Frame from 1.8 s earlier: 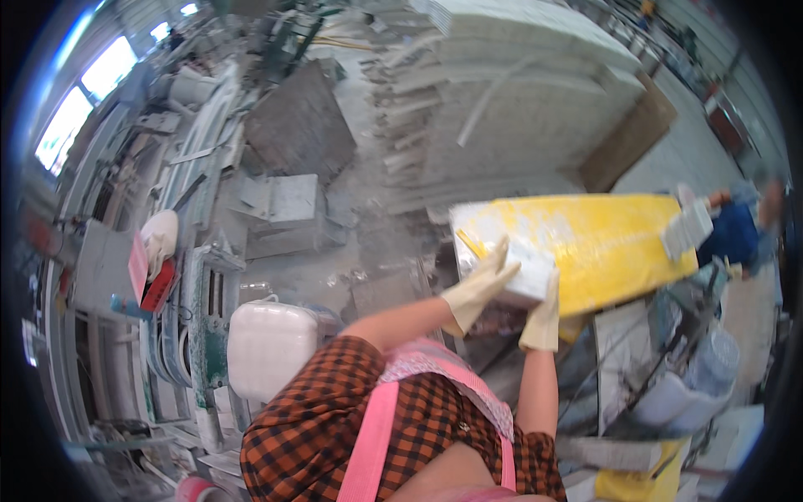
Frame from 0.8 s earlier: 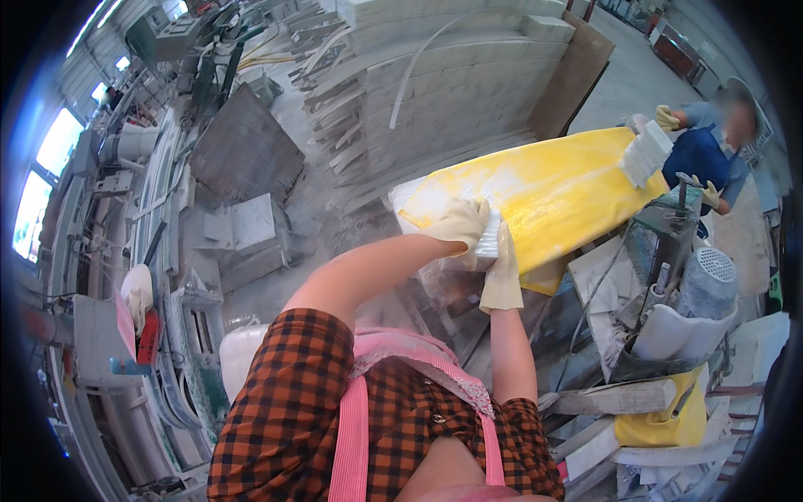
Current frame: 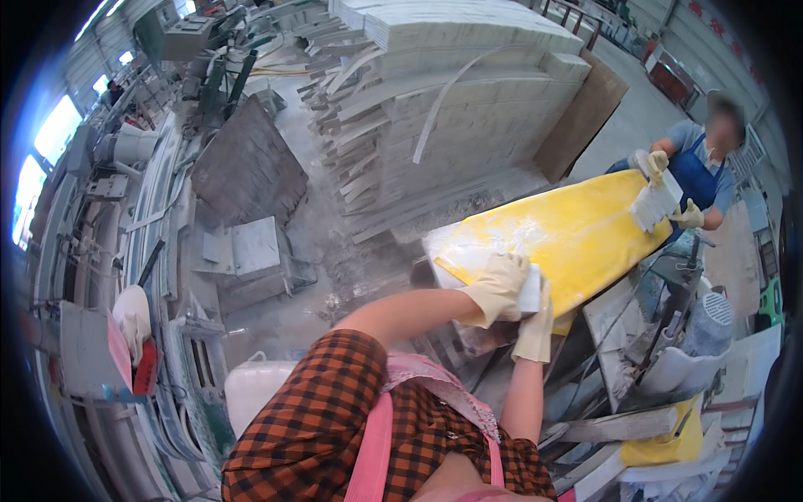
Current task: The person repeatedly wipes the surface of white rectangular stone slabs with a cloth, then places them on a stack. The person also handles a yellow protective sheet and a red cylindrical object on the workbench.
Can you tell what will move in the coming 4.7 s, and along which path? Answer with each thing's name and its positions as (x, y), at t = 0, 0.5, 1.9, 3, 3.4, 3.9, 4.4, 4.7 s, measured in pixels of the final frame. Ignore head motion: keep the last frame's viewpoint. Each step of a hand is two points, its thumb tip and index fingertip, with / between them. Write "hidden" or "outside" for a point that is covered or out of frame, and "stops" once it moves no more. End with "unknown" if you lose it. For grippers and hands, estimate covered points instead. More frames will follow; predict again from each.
bundle of white marble tiles: (526, 289) (523, 280) (457, 101) (546, 72) (543, 73) (543, 70) stops
left hand: (512, 308)/(520, 268) (512, 309)/(514, 259) (452, 97)/(460, 89) (536, 74)/(555, 55) (529, 70)/(556, 65) (531, 62)/(553, 56) (490, 92)/(491, 80) (490, 90)/(492, 82)
right hand: (549, 277)/(531, 265) (525, 359)/(533, 350) (474, 107)/(473, 112) (528, 79)/(537, 86) (540, 102)/(547, 106) (554, 75)/(562, 80) unknown

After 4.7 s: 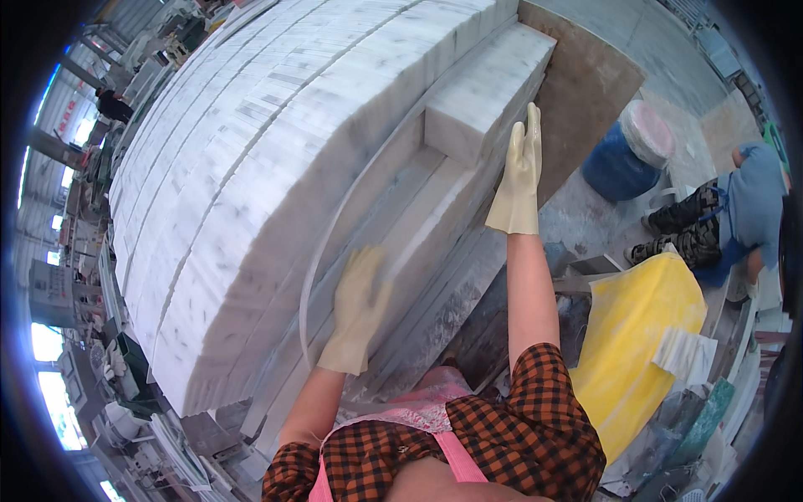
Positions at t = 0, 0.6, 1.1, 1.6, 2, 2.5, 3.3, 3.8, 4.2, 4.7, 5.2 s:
long thin white spacer strip: (331, 220) (323, 212) (339, 193) (344, 204) (340, 203) (342, 201) (345, 184) (344, 192) (346, 194) (343, 209) (338, 212)
left hand: (386, 280)/(381, 252) (264, 314)/(272, 298) (316, 315)/(310, 296) stops
right hand: (518, 126)/(530, 107) (433, 105)/(442, 90) (497, 113)/(510, 84) (455, 130)/(500, 122) (456, 129)/(499, 120) (484, 115)/(527, 105) (456, 114)/(464, 94) (470, 136)/(487, 120) (474, 127)/(494, 112) (529, 103)/(509, 96) (538, 118)/(536, 103)

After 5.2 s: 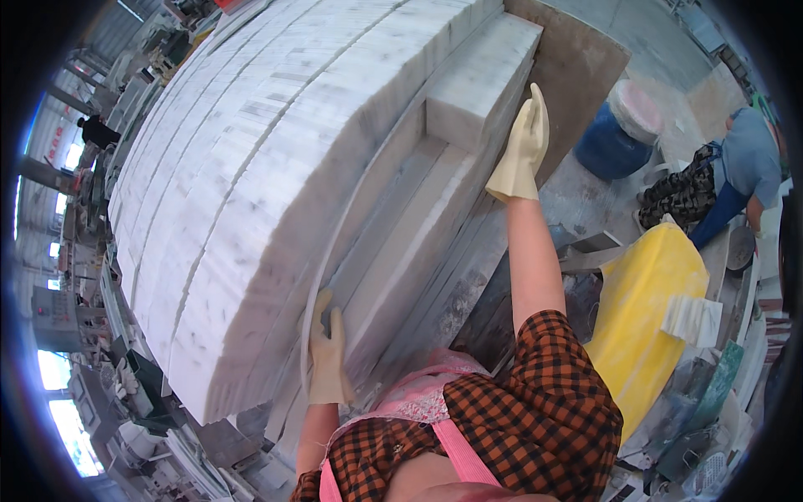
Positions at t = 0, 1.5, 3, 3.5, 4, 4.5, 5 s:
long thin white spacer strip: (348, 205) (274, 354) (480, 479) stops
left hand: (333, 311)/(325, 293) (256, 377)/(267, 349) outside outside (545, 474)/(550, 462) (540, 465)/(542, 460) (542, 470)/(546, 465)
right hand: (533, 101)/(529, 88) (521, 445)/(543, 442) outside outside outside outside outside

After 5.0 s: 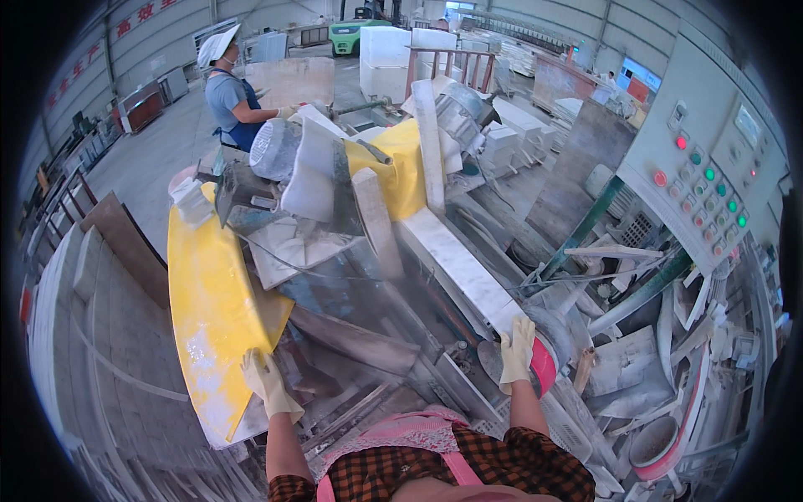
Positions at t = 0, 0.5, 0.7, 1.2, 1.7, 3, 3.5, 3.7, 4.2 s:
right hand: (503, 337)/(518, 318) (513, 342)/(518, 318) (513, 342)/(520, 320) (499, 345)/(522, 323) (499, 347)/(524, 325) (506, 354)/(530, 332) (506, 356)/(531, 336) (508, 357)/(531, 338) (517, 367)/(532, 343)

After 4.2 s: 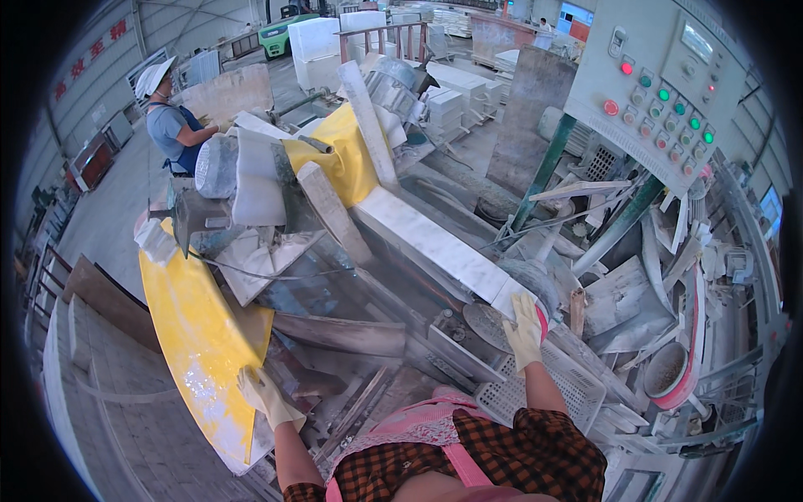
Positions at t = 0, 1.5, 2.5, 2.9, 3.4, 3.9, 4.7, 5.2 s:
white marble tile: (512, 301) (498, 285) (235, 424) (234, 424) (230, 426) (235, 422) (245, 391) (234, 395)
white marble tile: hidden hidden (459, 281) (468, 270) (473, 264) (444, 250) (237, 409) hidden
left hand: (257, 370)/(246, 367) (259, 369)/(248, 367) (232, 411)/(230, 412) (226, 417)/(218, 412) (221, 418)/(213, 412) (229, 410)/(225, 415) (238, 391)/(237, 395) (249, 383)/(238, 387)
right hand: (506, 324)/(516, 297) (495, 298)/(491, 268) (268, 429)/(255, 417) (471, 290)/(459, 265) (475, 283)/(468, 256) (457, 264)/(438, 243) (235, 398)/(232, 382) (236, 379)/(230, 376)

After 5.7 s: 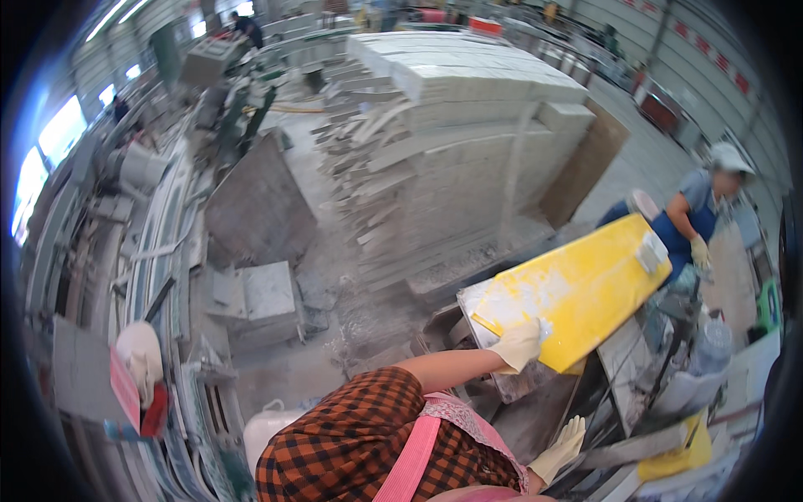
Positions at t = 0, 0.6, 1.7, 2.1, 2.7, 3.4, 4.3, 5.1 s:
white marble tile: (537, 333) (525, 322) (510, 307) (513, 312) (509, 306) (506, 302) (510, 306) (511, 308)
left hand: (533, 342)/(534, 332) (524, 335)/(521, 314) (518, 318)/(510, 287) (519, 320)/(512, 290) (517, 313)/(509, 285) (514, 308)/(507, 283) (517, 315)/(511, 284) (520, 314)/(512, 287)
right hand: (585, 434)/(581, 421) outside outside outside outside outside outside outside

